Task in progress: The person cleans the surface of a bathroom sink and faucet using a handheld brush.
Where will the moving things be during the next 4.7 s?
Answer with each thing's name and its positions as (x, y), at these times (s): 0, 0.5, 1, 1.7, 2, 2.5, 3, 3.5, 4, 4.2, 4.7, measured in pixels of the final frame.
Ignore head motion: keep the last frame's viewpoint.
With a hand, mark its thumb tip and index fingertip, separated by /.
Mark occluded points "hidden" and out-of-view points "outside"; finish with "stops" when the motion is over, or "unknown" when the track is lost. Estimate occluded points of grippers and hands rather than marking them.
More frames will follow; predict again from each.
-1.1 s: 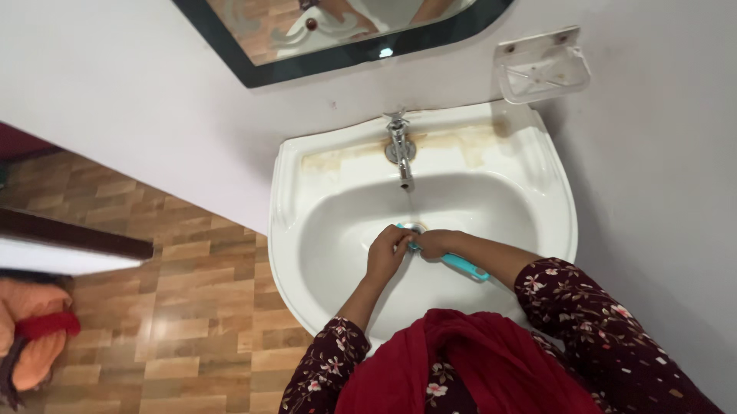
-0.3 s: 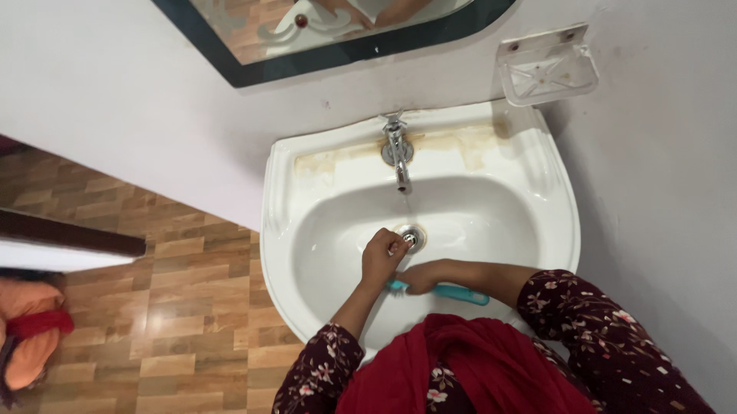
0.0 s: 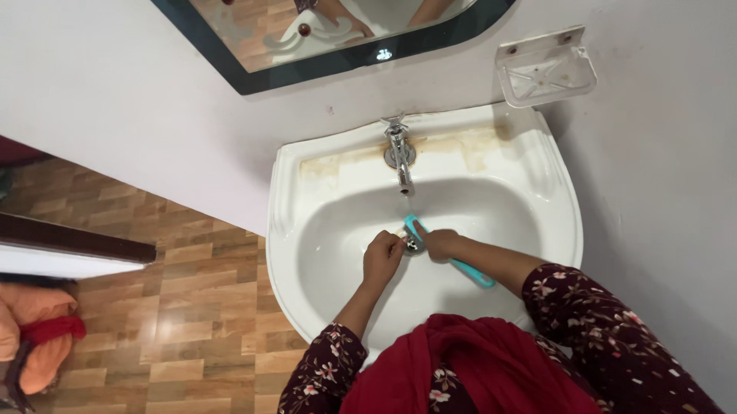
turquoise scrub brush: (449, 254) (441, 263) (441, 265) (436, 293) (441, 267) (441, 262) (438, 257) (446, 253) (447, 251) (439, 274) (441, 268)
right hand: (432, 257)/(412, 234) (430, 263)/(405, 239) (431, 264)/(405, 236) (421, 288)/(392, 269) (426, 268)/(405, 245) (433, 264)/(406, 237) (432, 258)/(404, 230) (439, 254)/(411, 226) (438, 257)/(409, 229) (428, 275)/(400, 248) (426, 266)/(413, 239)

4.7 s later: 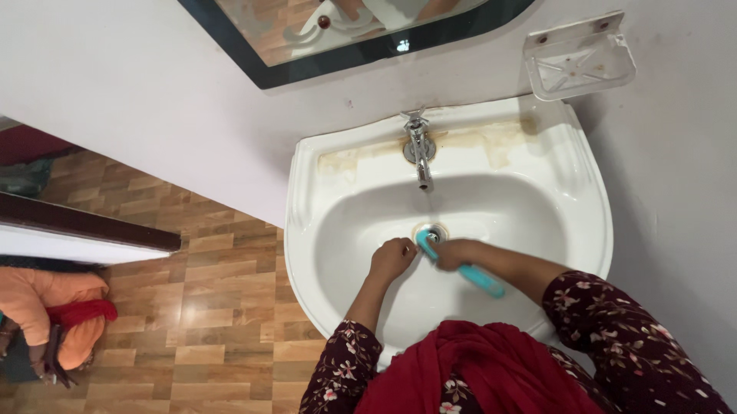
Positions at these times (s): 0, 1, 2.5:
turquoise scrub brush: (458, 266) (392, 248) (426, 276)
left hand: (416, 248)/(412, 250) (392, 247)/(400, 222) (438, 268)/(449, 241)
right hand: (443, 263)/(430, 235) (460, 268)/(432, 246) (445, 326)/(427, 318)

